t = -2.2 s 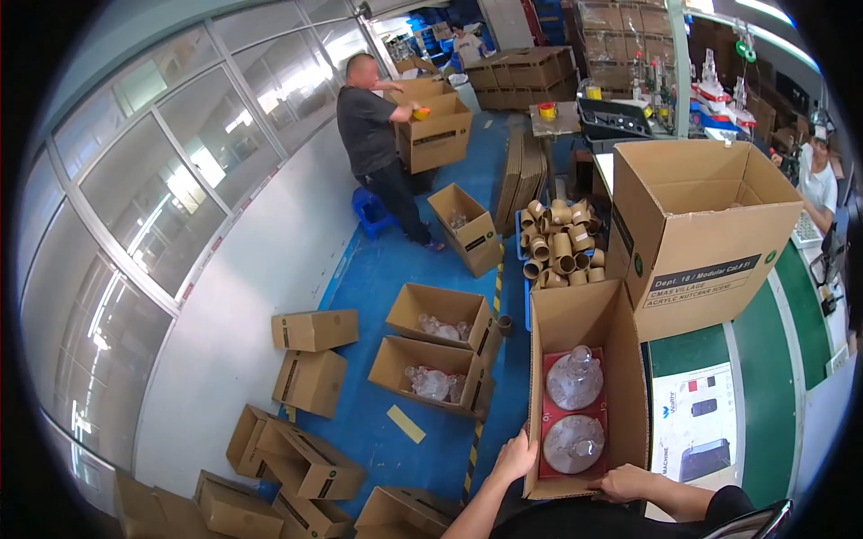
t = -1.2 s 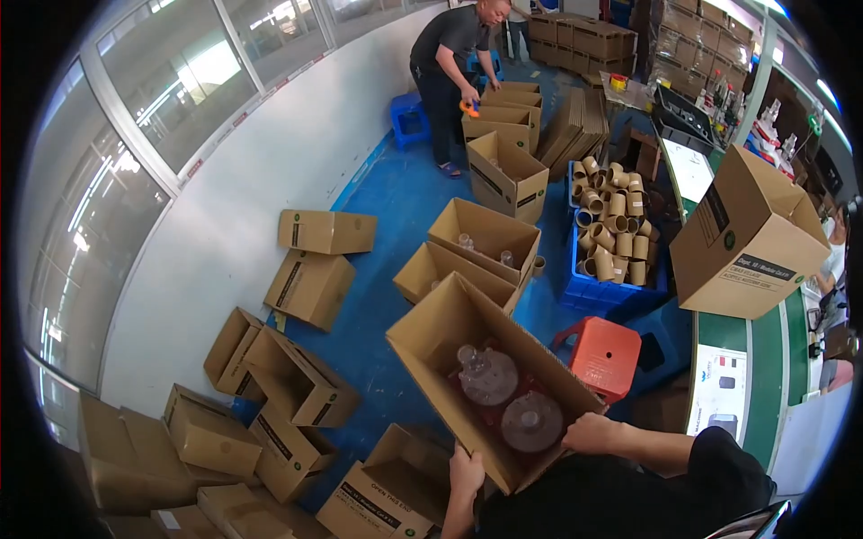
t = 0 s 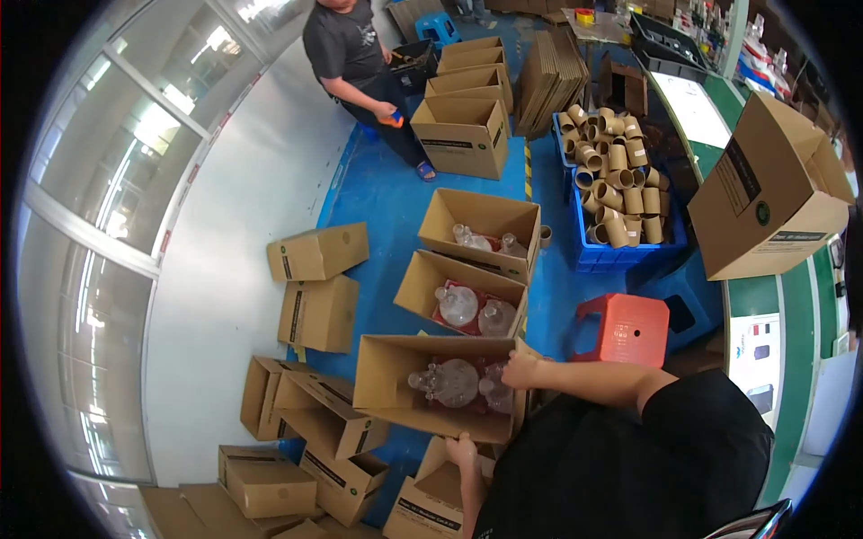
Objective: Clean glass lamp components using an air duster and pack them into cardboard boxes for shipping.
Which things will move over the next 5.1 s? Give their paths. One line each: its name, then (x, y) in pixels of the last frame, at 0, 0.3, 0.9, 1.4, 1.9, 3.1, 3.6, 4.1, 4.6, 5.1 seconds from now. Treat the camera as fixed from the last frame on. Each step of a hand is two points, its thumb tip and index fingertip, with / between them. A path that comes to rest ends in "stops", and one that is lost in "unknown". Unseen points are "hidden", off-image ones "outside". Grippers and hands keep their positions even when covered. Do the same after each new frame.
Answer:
cardboard box packed with glass lamps: (438, 387) (445, 324) (463, 320) (463, 299) (463, 299) (463, 299) (463, 299) (463, 299) (463, 299) hidden
empty cardboard box: (769, 189) (769, 189) (769, 189) (769, 189) (761, 199) (390, 381) (433, 365) (388, 315) stops
left hand: (465, 434)/(457, 431) (452, 367)/(445, 362) (461, 349)/(456, 352) (465, 365)/(470, 363) (450, 413)/(453, 410) (409, 492)/(416, 491) (411, 496)/(421, 493) (447, 519)/(452, 513) (470, 473)/(471, 468) (443, 476)/(443, 472)
right hand: (517, 381)/(518, 380) (508, 323)/(510, 322) (697, 286)/(700, 284) (722, 286)/(725, 284) (810, 187)/(820, 186) (510, 351)/(537, 375) (489, 336)/(500, 334) (442, 305)/(444, 309) (433, 319)/(439, 318) (342, 371)/(348, 369)

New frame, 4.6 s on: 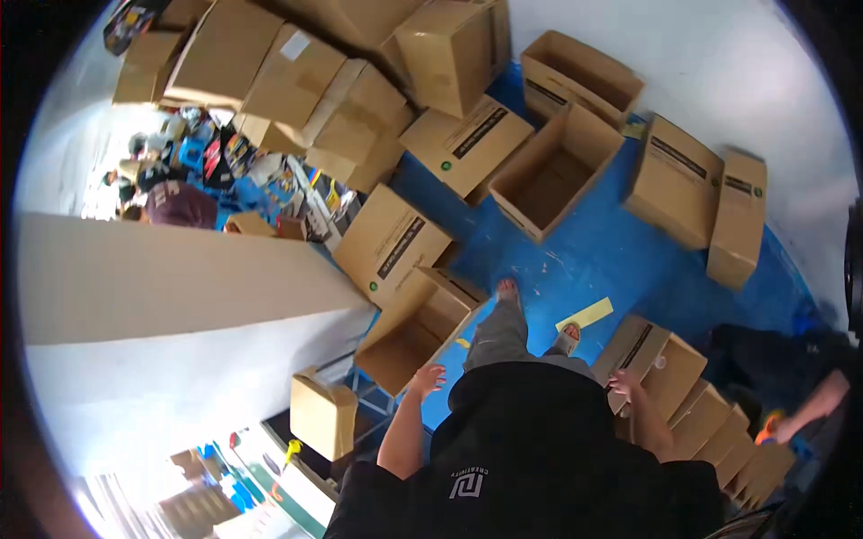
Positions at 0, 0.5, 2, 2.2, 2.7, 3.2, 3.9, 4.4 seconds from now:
empty cardboard box: (418, 330) (418, 330) (362, 341) (328, 385) (392, 409) (415, 396) (400, 460) (394, 471)
empty cardboard box: (556, 171) (556, 171) (567, 181) (576, 167) (540, 213) (539, 247) (507, 246) (495, 253)
left hand: (438, 367)/(444, 364) (442, 317)/(448, 316) (473, 403)/(473, 402) (444, 443)/(441, 437) (495, 391)/(472, 393) (510, 379)/(512, 378) (501, 446)/(496, 444) (554, 440)/(539, 441)
right hand: (611, 363)/(609, 370) (605, 269)/(604, 273) (578, 214)/(575, 214) (578, 202)/(581, 201) (557, 223)/(557, 221) (569, 243)/(566, 241) (502, 272)/(509, 271) (475, 289)/(481, 289)

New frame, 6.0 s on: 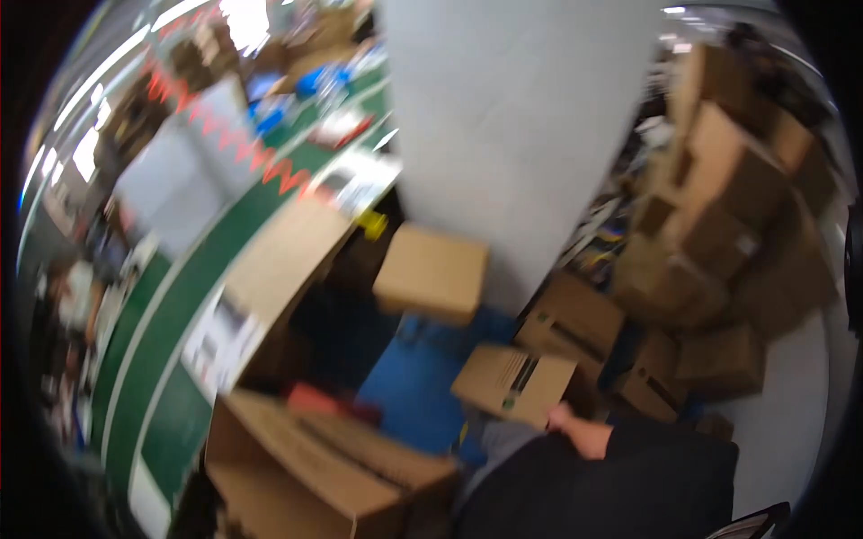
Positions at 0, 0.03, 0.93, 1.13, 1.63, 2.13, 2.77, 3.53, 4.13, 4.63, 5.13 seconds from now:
empty cardboard box: (324, 472) (324, 475) (299, 531) (280, 480) (247, 414) (227, 404) (204, 335) (223, 336) hidden hidden hidden
empty cardboard box: (519, 387) (514, 381) (496, 370) (498, 368) (491, 370) (465, 359) hidden hidden hidden hidden hidden
yellow air duster gun with coiled hose: (372, 222) (372, 222) (372, 222) (372, 222) (372, 222) (372, 222) (372, 222) (356, 231) (381, 252) (385, 204) (247, 237)
left hand: outside outside outside (199, 534)/(200, 531) (175, 447)/(177, 447) (169, 458)/(170, 457) (201, 375)/(200, 379) (273, 394)/(262, 399) (265, 334)/(256, 333) (262, 288)/(257, 283) (263, 245)/(258, 236)
right hand: (539, 409)/(541, 414) (538, 402)/(539, 408) (501, 379)/(501, 381) (507, 374)/(508, 374) (498, 391)/(500, 384) (477, 386)/(475, 386) (317, 384)/(314, 374) (344, 237)/(346, 214) (353, 256)/(353, 256) (353, 200)/(355, 200) (234, 219)/(233, 216)

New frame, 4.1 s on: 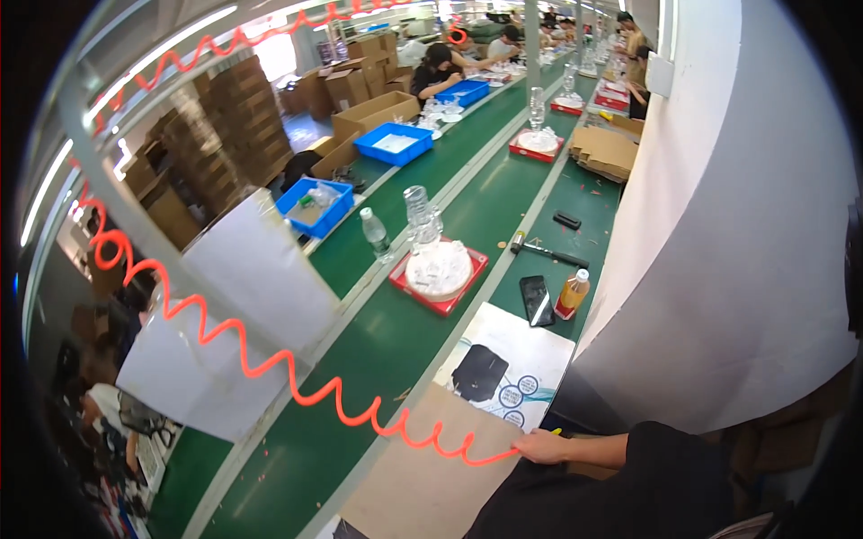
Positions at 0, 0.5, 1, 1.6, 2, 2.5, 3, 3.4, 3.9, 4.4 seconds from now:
yellow air duster gun with coiled hose: (550, 438) (575, 400) (394, 495) (380, 528) (387, 529) (395, 531) (415, 482) (407, 493) (395, 484) (457, 436)
glass lamp on red base: (437, 264) (437, 264) (437, 264) (430, 269) (416, 275) (458, 388) (431, 456) (430, 464) (415, 429) (410, 435)
left hand: outside (410, 520)/(397, 507) (412, 486)/(398, 471) (347, 518)/(331, 514) (357, 515)/(335, 505) (369, 509)/(352, 499) (397, 446)/(369, 437) (380, 452)/(362, 447) (346, 469)/(339, 457) (401, 448)/(390, 423)
right hand: (519, 453)/(516, 449) (536, 402)/(535, 396) (378, 501)/(368, 489) (394, 216)/(410, 186) (395, 282)/(391, 246) (425, 336)/(432, 294) (412, 457)/(399, 417) (412, 470)/(401, 434) (392, 411)/(374, 351) (441, 449)/(417, 389)

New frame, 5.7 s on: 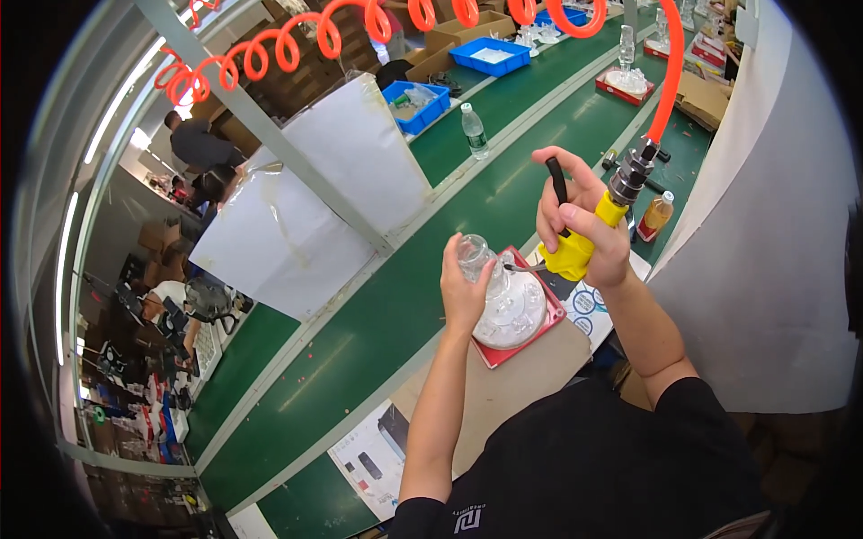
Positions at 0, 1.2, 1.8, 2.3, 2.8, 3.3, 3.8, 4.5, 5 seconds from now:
yellow air duster gun with coiled hose: (583, 240) (522, 292) (502, 299) (515, 272) (525, 266) (532, 265) (529, 300) (504, 294) (533, 275)
glass lamp on red base: (506, 302) (470, 299) (468, 301) (471, 300) stops
left hand: (493, 262)/(460, 235) (455, 314)/(423, 294) (464, 332)/(439, 315) unknown
right hand: (566, 210)/(538, 155) (507, 273)/(499, 247) (485, 281)/(479, 261) (498, 252)/(494, 234) (512, 245)/(511, 223) (517, 244)/(516, 227) (516, 280)/(512, 264) (495, 270)/(495, 249) (524, 249)/(521, 229)

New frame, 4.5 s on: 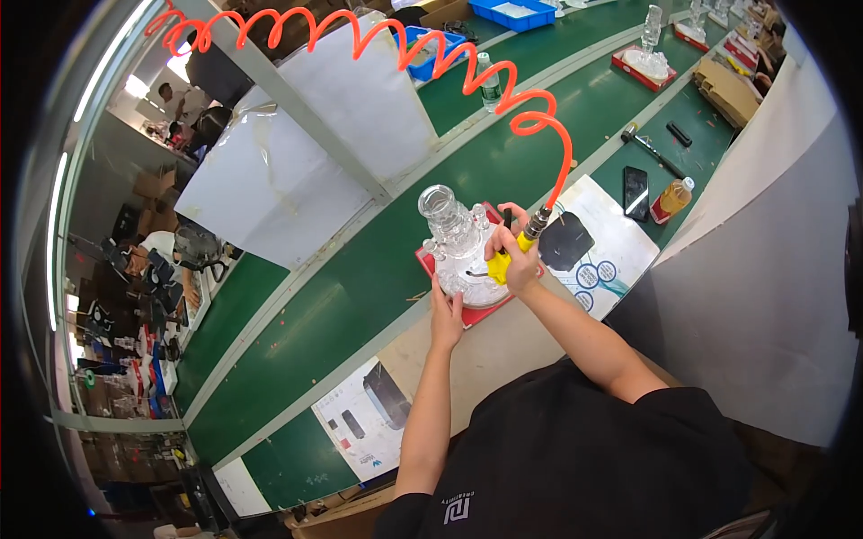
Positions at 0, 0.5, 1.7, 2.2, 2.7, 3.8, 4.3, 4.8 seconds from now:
yellow air duster gun with coiled hose: (508, 259) (541, 242) (607, 318) (611, 326) (611, 326) (610, 329) (609, 328) hidden
glass lamp on red base: (472, 261) (473, 258) (474, 257) (460, 278) (446, 333) (453, 338) (462, 331) (471, 333)
left hand: (460, 292)/(435, 272) (459, 292)/(433, 272) (475, 287)/(441, 261) (456, 308)/(437, 292) (446, 370)/(427, 355) (455, 373)/(434, 360) (459, 367)/(440, 351) (456, 353)/(439, 332)
right hand: (500, 231)/(502, 209) (534, 213)/(533, 190) (601, 330)/(608, 323) (544, 346)/(527, 328) (502, 329)/(509, 319) (615, 336)/(616, 341) (613, 363)/(607, 348) (427, 352)/(392, 300)

